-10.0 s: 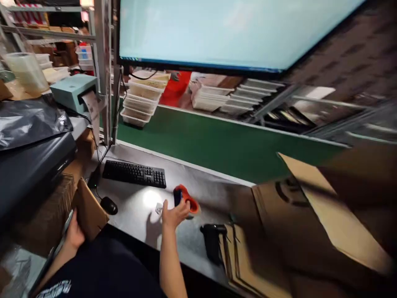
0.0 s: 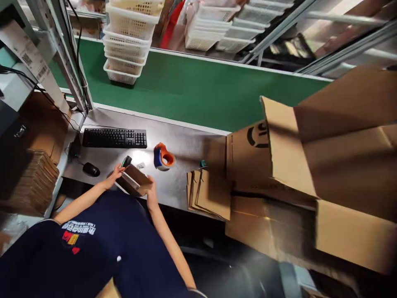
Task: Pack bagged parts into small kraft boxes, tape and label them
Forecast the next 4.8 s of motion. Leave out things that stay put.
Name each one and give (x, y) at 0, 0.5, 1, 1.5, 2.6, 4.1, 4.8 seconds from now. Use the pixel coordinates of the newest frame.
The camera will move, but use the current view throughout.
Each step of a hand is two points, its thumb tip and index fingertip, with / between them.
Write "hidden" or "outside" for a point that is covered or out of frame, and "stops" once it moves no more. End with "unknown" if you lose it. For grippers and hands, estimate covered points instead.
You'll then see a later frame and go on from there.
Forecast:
orange and blue tape dispenser: (163, 156) (163, 156) (163, 156) (163, 156) (141, 184) stops
left hand: (121, 171)/(125, 163) (128, 184)/(124, 168) (120, 187)/(124, 177) (124, 179)/(120, 171) unknown
right hand: (145, 187)/(147, 175) (134, 184)/(139, 171) (142, 191)/(141, 182) (143, 182)/(143, 176) (146, 194)/(151, 195) (149, 195)/(158, 198) (146, 193)/(154, 197)

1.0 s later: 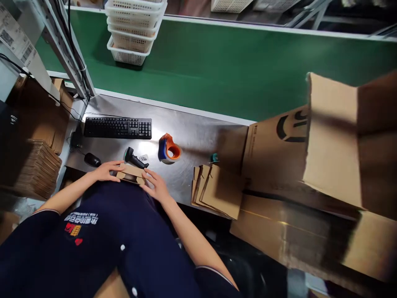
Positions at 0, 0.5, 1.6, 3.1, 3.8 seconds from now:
orange and blue tape dispenser: (169, 149) (169, 149) (139, 178) stops
left hand: (119, 179)/(124, 169) (123, 171)/(121, 163) unknown
right hand: (142, 184)/(141, 175) (143, 175)/(144, 169) (143, 188)/(149, 189) (147, 189)/(156, 193) (143, 188)/(152, 191)

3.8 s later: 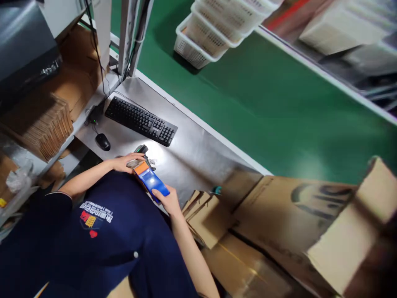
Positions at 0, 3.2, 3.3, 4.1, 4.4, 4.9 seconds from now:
small kraft box: (135, 167) (132, 159) (136, 156) (147, 171) (132, 164) (136, 169)
orange and blue tape dispenser: (151, 180) hidden (181, 188) (186, 187) stops
small bagged part: (152, 162) (152, 162) (152, 162) hidden hidden (166, 159)
left hand: (134, 175)/(143, 162) (146, 171)/(153, 170) (146, 173)/(152, 172) (138, 170)/(151, 166) (119, 165)/(124, 143) (124, 169)/(134, 155)

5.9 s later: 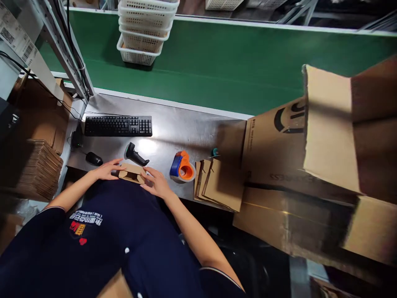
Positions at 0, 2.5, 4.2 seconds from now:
orange and blue tape dispenser: (182, 167) (145, 179) hidden
left hand: (119, 180)/(125, 169) (134, 164)/(135, 169) unknown
right hand: (142, 184)/(140, 175) (145, 188)/(151, 190) unknown

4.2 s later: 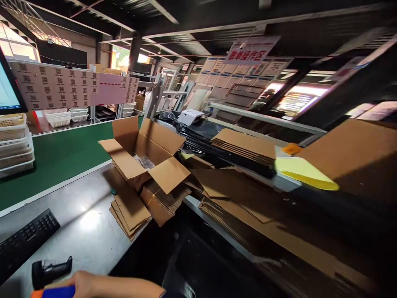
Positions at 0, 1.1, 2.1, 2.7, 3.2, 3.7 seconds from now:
orange and blue tape dispenser: hidden (53, 294) outside outside outside (98, 293)

